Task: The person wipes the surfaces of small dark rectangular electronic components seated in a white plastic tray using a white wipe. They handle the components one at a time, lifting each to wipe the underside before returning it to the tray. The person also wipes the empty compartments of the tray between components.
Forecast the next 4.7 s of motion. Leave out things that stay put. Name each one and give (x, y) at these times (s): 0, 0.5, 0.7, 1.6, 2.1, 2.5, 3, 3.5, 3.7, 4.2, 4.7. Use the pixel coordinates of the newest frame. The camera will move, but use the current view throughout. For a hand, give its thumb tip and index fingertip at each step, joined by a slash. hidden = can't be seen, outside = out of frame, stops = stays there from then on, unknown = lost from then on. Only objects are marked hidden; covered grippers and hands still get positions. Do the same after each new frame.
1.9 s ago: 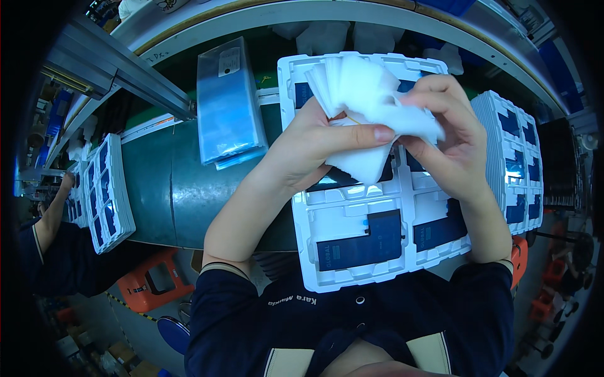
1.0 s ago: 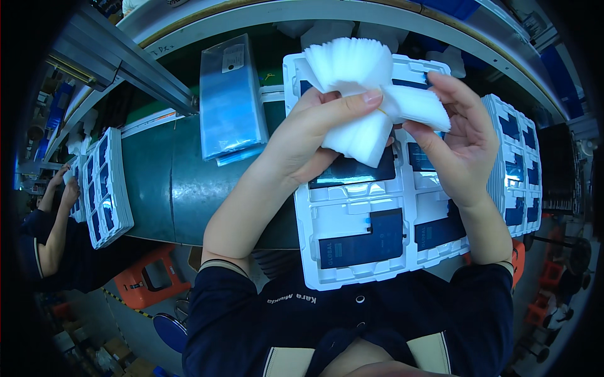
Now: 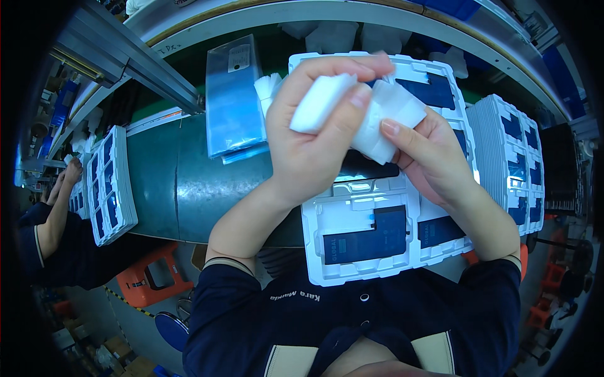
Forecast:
small stack of white wipes: (373, 113) (304, 85) (278, 72) (269, 140) (278, 130) (287, 126) (305, 79) (310, 77) (360, 55) (377, 36) (403, 98)
thin white wipe sheet: hidden hidden (313, 22) (366, 59) (338, 92) (334, 91) hidden hidden hidden hidden hidden
thin white wipe sheet: hidden hidden hidden hidden hidden hidden hidden hidden hidden (424, 51) (474, 47)
dark L-shaped battery: (314, 88) (314, 88) (314, 88) (334, 147) (339, 150) (346, 143) (354, 87) (370, 92) stops
dark L-shaped battery: (427, 91) (427, 91) (427, 91) (427, 91) (427, 91) (427, 91) (427, 91) (427, 91) (427, 91) (427, 91) (448, 92)
left hand: (372, 110)/(364, 58) (269, 36)/(280, 32) (244, 28)/(256, 22) (276, 150)/(293, 132) (288, 139)/(301, 130) (300, 144)/(305, 128) (327, 94)/(323, 81) (322, 41)/(322, 1) (360, 8)/outside (407, 53)/(393, 44) (407, 115)/(392, 83)
right hand: (387, 117)/(368, 102) (345, 58)/(330, 54) (360, 28)/(348, 18) (376, 55)/(377, 50) (354, 86)/(360, 82) (353, 90)/(356, 79) (376, 51)/(367, 38) (363, 48)/(349, 47) (375, 53)/(362, 36) (447, 52)/(441, 43) (493, 57)/(493, 51)

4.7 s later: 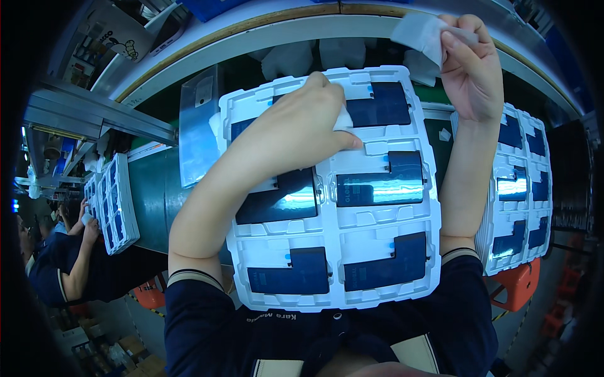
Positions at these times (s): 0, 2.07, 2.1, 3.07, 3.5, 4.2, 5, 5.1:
small stack of white wipes: (343, 119) (330, 96) (332, 100) (299, 74) (335, 181) (313, 283) (326, 244) (322, 234)
thin white wipe sheet: hidden hidden hidden (359, 54) (419, 99) (385, 204) (373, 178) (373, 176)
dark L-shaped battery: (380, 186) (380, 186) (380, 186) (380, 186) (383, 184) (373, 273) (383, 255) (384, 250)
left hand: (347, 139)/(332, 102) (348, 109)/(338, 101) (348, 110)/(340, 98) (279, 39)/(289, 24) (348, 183)/(347, 152) (327, 279)/(320, 269) (341, 259)/(332, 247) (343, 248)/(333, 237)
right hand: (454, 43)/(455, 35) (412, 68)/(408, 57) (410, 70)/(407, 59) (374, 66)/(365, 61) (447, 109)/(451, 92) (397, 182)/(388, 164) (396, 174)/(389, 152) (395, 173)/(388, 151)

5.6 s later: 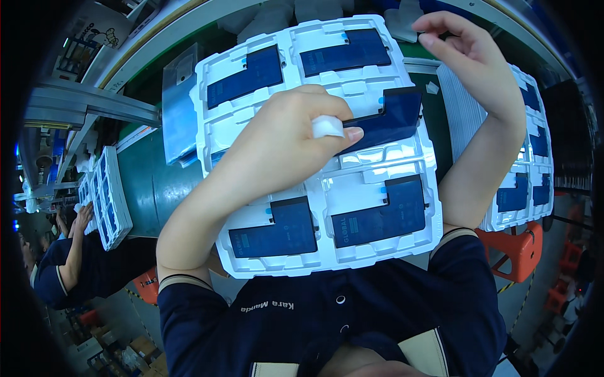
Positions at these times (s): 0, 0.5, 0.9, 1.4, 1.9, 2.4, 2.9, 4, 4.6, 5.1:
small stack of white wipes: (327, 127) (286, 109) (264, 256) (277, 275) (296, 271) (272, 268) (271, 232) (322, 254) (321, 252) (264, 258)
thin white wipe sheet: hidden hidden hidden hidden hidden (371, 209) (492, 151) hidden hidden hidden
dark L-shaped battery: (382, 123) (372, 130) (359, 141) (358, 134) (365, 128) stops
dark L-shaped battery: (379, 219) (379, 219) (379, 219) (379, 219) (379, 219) (379, 219) (403, 217) (396, 235) (380, 214) (380, 214)
left hand: (352, 139)/(339, 129) (334, 133)/(331, 66) (247, 233)/(243, 135) (245, 255)/(248, 223) (290, 257)/(284, 229) (290, 256)/(284, 217) (352, 246)/(346, 235) (349, 259)/(347, 243) (340, 240)/(349, 213) (290, 239)/(287, 215)
right hand: (424, 46)/(414, 31) (405, 84)/(392, 55) (390, 164)/(391, 119) (378, 190)/(379, 151) (363, 263)/(358, 218) (408, 203)/(423, 162) (488, 163)/(496, 138) (508, 197)/(525, 177) (548, 234)/(540, 213) (558, 244)/(546, 228)

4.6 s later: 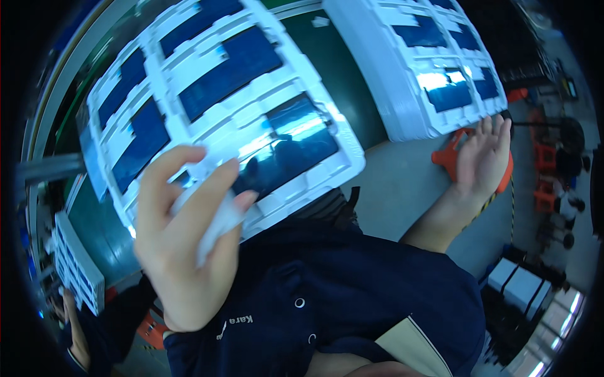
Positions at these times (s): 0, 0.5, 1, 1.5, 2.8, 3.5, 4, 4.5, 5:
small stack of white wipes: (215, 221) (159, 246) (154, 241) (161, 244) (144, 275) (111, 263) (130, 212) (136, 221) (136, 213)
dark L-shaped battery: (446, 91) (446, 91) (446, 91) (446, 91) (482, 68) (171, 240) (157, 240) stops
dark L-shaped battery: (418, 33) (418, 33) (418, 33) (418, 33) (433, 8) (112, 166) (127, 156) stops
white plastic tray of batteries: (444, 40) (444, 40) (439, 33) (442, 38) (452, 17) (136, 158) (168, 117) (151, 134) (158, 125)
left hand: (236, 201)/(227, 165) (179, 218)/(163, 192) (169, 213)/(157, 190) (175, 215)/(167, 193) (156, 243)/(132, 215) (116, 243)/(104, 218) (133, 199)/(110, 174) (136, 207)/(117, 181) (134, 202)/(118, 176)
right hand: (512, 125)/(494, 108) (529, 135)/(508, 124) (521, 133)/(504, 124) (510, 130)/(491, 120) (521, 93)/(503, 61) (312, 218)/(244, 178) (297, 234)/(274, 293) (277, 171)/(263, 107) (282, 160)/(260, 101)

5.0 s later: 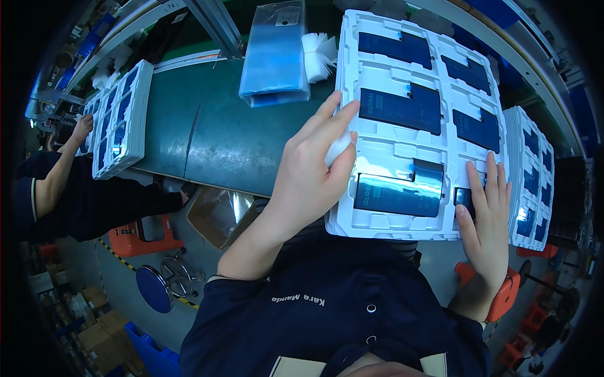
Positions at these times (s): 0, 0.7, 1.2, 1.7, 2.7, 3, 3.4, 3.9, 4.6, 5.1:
small stack of white wipes: (338, 148) (342, 153) (330, 151) (356, 220) (349, 224) (324, 277) (329, 265) (334, 222) (365, 201) (406, 44)
thin white wipe sheet: hidden hidden hidden (401, 197) (424, 144) (398, 193) (389, 196) (393, 195) hidden hidden
dark L-shaped battery: (400, 193) (400, 193) (400, 193) (401, 195) (402, 198) (392, 288) (389, 248) (406, 223) (404, 196) (395, 198)
left hand: (348, 140)/(355, 107) (348, 145)/(353, 110) (342, 138)/(348, 108) (341, 199)/(346, 143) (349, 231)/(351, 207) (331, 290)/(330, 271) (339, 267)/(328, 251) (360, 230)/(351, 214) (370, 207)/(392, 170) (427, 15)/(428, 8)
right hand: (461, 206)/(472, 165) (462, 209)/(471, 167) (454, 210)/(466, 170) (388, 223)/(400, 169) (441, 151)/(439, 136) (420, 184)/(420, 174) (421, 189)/(422, 180) (432, 170)/(426, 136) (425, 171)/(426, 156) (437, 69)/(427, 53)

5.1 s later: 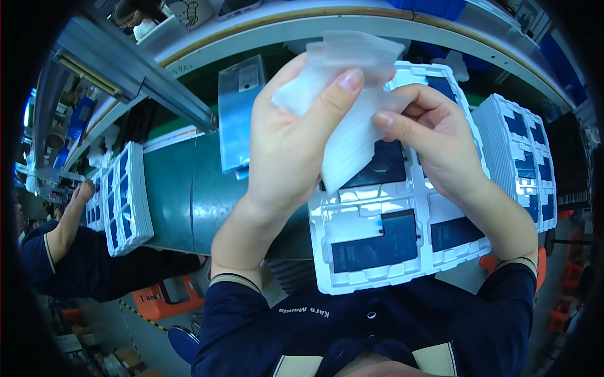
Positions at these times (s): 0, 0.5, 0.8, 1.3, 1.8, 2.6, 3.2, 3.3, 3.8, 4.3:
small stack of white wipes: (344, 108) (307, 102) (334, 177) (332, 187) (301, 247) (334, 167) (279, 87) (287, 104) (237, 113) (326, 152)
thin white wipe sheet: hidden (380, 87) (379, 85) (376, 115) (360, 163) hidden hidden hidden hidden hidden
dark L-shaped battery: (379, 168) (379, 168) (379, 168) (381, 168) (351, 245) (378, 164) (362, 170) (362, 170) (350, 171) (357, 185)
left hand: (351, 76)/(358, 54) (327, 83)/(332, 57) (331, 183)/(325, 163) (336, 202)/(329, 181) (306, 251)/(297, 234) (341, 182)/(336, 167) (307, 86)/(310, 64) (301, 77)/(303, 48) (244, 67)/(257, 46) (313, 158)/(326, 141)
right hand: (383, 121)/(372, 101) (409, 97)/(405, 91) (413, 92)/(409, 86) (397, 111)/(395, 102) (381, 161)/(380, 147) (391, 126)/(386, 122) (381, 150)/(387, 135) (380, 147)/(386, 133) (355, 190)/(351, 159) (370, 208)/(359, 172)

